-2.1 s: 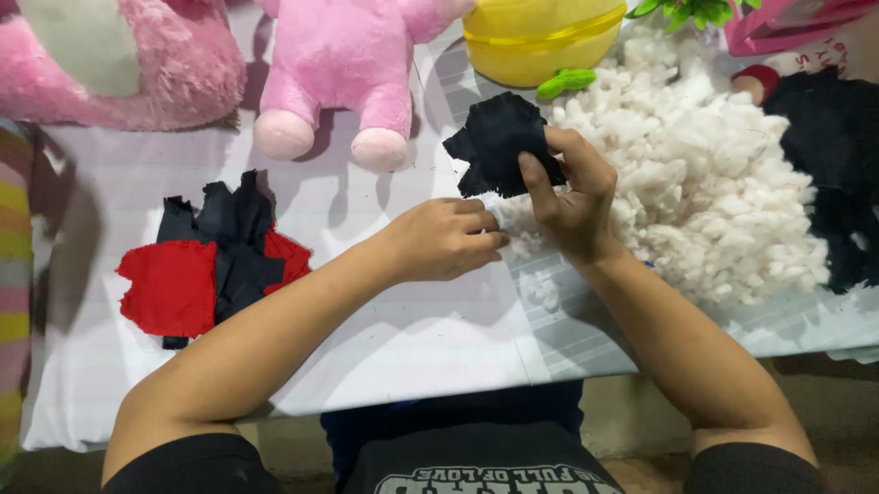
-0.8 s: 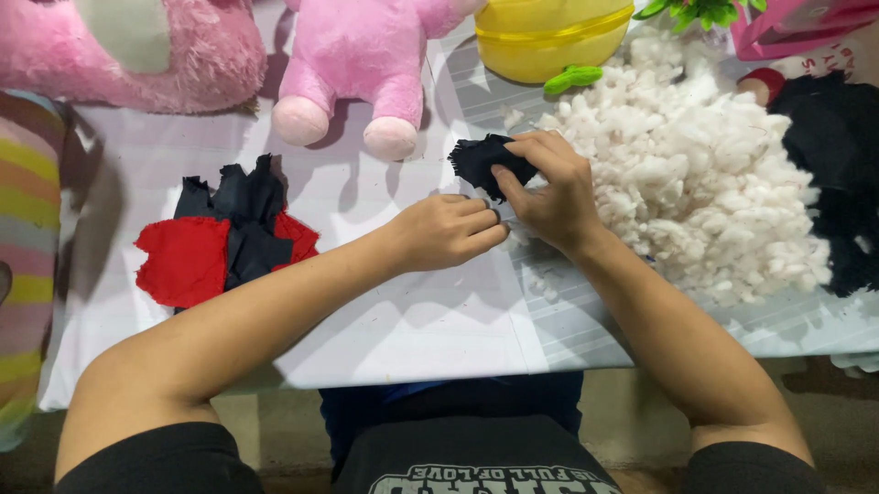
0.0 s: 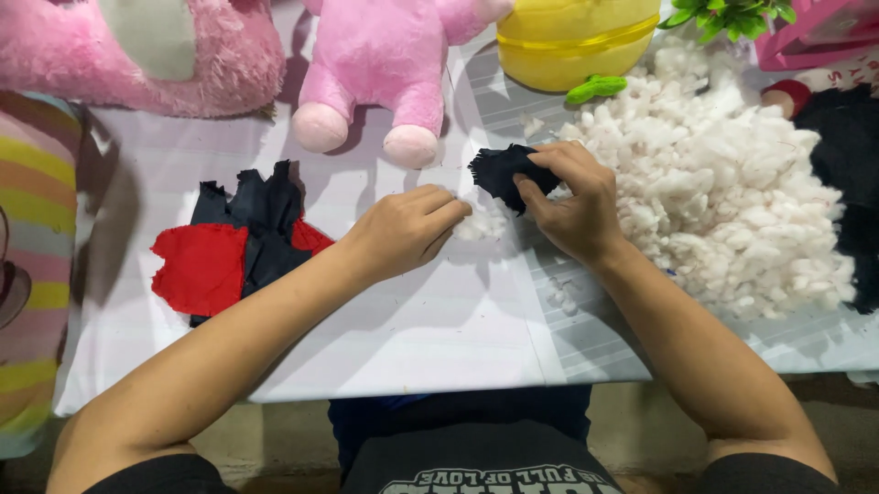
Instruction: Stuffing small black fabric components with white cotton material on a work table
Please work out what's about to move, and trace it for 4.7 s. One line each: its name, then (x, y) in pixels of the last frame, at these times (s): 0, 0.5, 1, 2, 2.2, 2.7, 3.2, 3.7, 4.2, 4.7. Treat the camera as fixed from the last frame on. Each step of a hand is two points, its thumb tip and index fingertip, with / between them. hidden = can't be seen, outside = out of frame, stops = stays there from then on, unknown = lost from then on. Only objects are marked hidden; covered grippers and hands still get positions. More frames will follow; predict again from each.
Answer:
black fabric piece: (511, 174) (491, 183) (489, 185) (496, 194) (496, 197) (498, 199) (487, 209) (491, 226) (501, 214) (492, 220)
small white cotton tuft: (482, 221) (494, 252) stops
left hand: (459, 213)/(457, 219) (475, 205)/(476, 216) (472, 206)/(483, 210) (485, 216)/(494, 216) (481, 217)/(491, 219) (481, 217)/(487, 225) (471, 214)/(477, 219) (479, 219)/(481, 224) (483, 222)/(483, 228) (483, 225)/(485, 229)
right hand: (523, 171)/(523, 165) (488, 209)/(504, 179) (514, 198)/(496, 182) (496, 205)/(502, 194) (491, 210)/(502, 197) (500, 200)/(502, 203) (485, 219)/(484, 217) (486, 219)/(488, 227) (495, 213)/(501, 237) (490, 213)/(493, 228)

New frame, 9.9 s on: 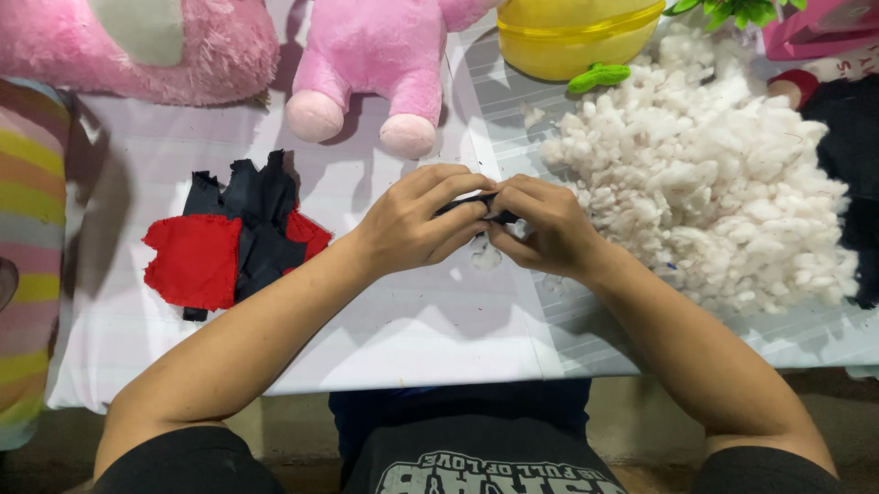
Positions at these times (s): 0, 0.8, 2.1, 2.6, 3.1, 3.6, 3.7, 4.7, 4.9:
black fabric piece: (477, 204) (524, 159) (522, 159) (535, 152) stops
small white cotton tuft: (485, 252) (485, 252) (485, 252) (485, 252) (485, 252) (532, 238) (533, 239) (509, 243) (505, 244)
left hand: (489, 219)/(483, 210) (475, 227)/(472, 205) (503, 120)/(480, 131) (463, 126)/(430, 180) (507, 236)/(502, 207) (505, 239)/(513, 224) (512, 258)/(513, 231) (485, 222)/(494, 228) (483, 219)/(495, 224)
right hand: (483, 216)/(496, 217) (549, 151)/(556, 169) (546, 153)/(555, 167) (561, 145)/(567, 164) (553, 145)/(562, 162) stops

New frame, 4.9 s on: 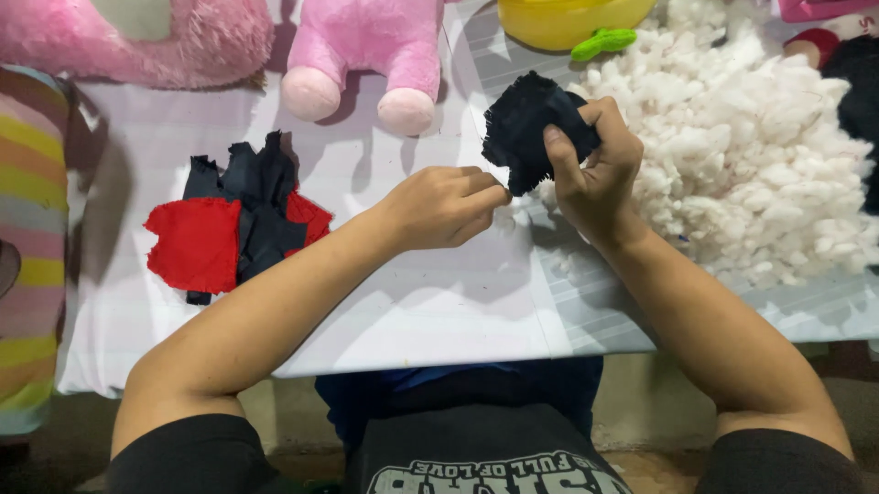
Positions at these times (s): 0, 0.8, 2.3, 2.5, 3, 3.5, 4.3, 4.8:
black fabric piece: (534, 129) (528, 131) (500, 180) (517, 153) (519, 153) (502, 172) (502, 174) (501, 194)
small white cotton tuft: (508, 217) (489, 212) (484, 207) stops
left hand: (487, 197)/(498, 202) (486, 189)/(485, 194) (484, 195)/(500, 187) (480, 184)/(491, 179) (476, 184)/(492, 184) (479, 191)/(491, 184) (482, 186)/(481, 182) (489, 193)/(491, 190)
right hand: (557, 123)/(569, 140) (550, 123)/(565, 138) (492, 172)/(520, 186) (514, 146)/(547, 165) (514, 145)/(543, 164) (492, 165)/(508, 171) (493, 169)/(508, 170) (492, 188)/(491, 192)

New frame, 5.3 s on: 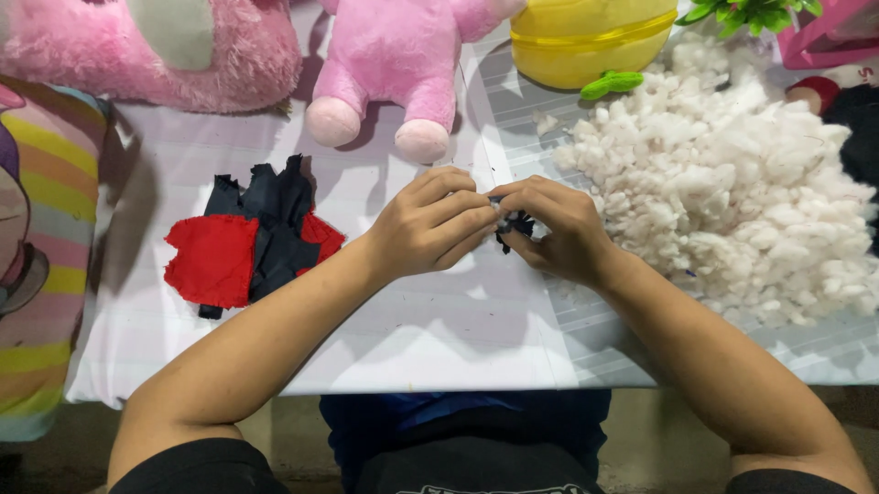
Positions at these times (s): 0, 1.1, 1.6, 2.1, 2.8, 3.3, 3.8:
black fabric piece: (511, 222) (506, 221) (508, 221) (486, 240) (491, 234) (493, 221) (493, 198)
left hand: (498, 218)/(496, 216) (488, 213)/(496, 209) (491, 211)/(492, 206) (489, 209)/(495, 207) (482, 208)/(491, 201) (491, 205)/(494, 178) (452, 245)/(457, 187)
right hand: (493, 214)/(499, 218) (500, 212)/(511, 213) (494, 210)/(497, 210) (489, 218)/(493, 214) (497, 216)/(491, 211) (498, 206)/(499, 205) (505, 192)/(507, 195)

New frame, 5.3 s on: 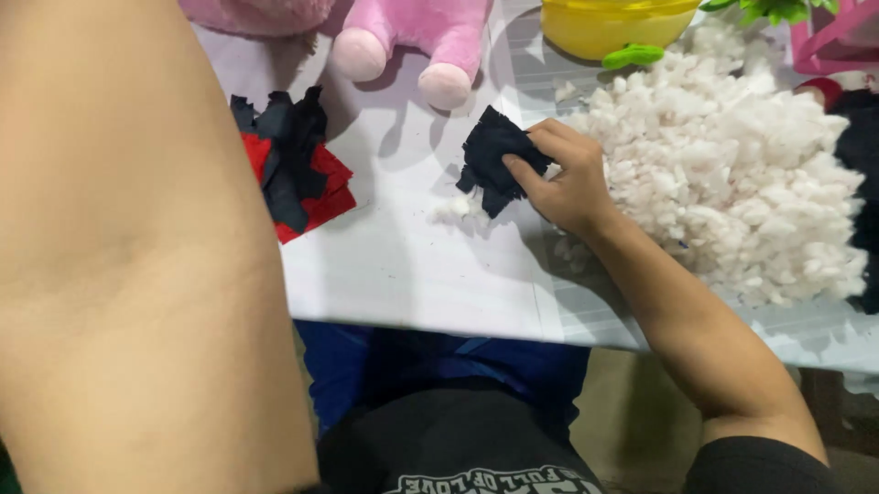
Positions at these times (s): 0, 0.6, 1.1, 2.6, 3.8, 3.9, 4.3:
black fabric piece: (500, 159) (503, 156) (507, 156) (531, 171) (549, 122) (557, 124) (669, 111)
small white cotton tuft: (461, 210) (461, 210) (461, 210) (461, 210) (502, 203) (515, 211) (557, 237)
left hand: (395, 40)/(352, 45) (341, 1)/(297, 14) (327, 63)/(378, 47) (548, 182)/(524, 186) (509, 193)/(486, 191) (529, 246)/(524, 235) (531, 247)/(552, 237)
right hand: (507, 154)/(515, 155) (514, 151)/(523, 155) (519, 154)/(532, 162) (517, 167)/(535, 173) (568, 112)/(573, 111) (583, 111)/(577, 111) (739, 135)/(727, 130)

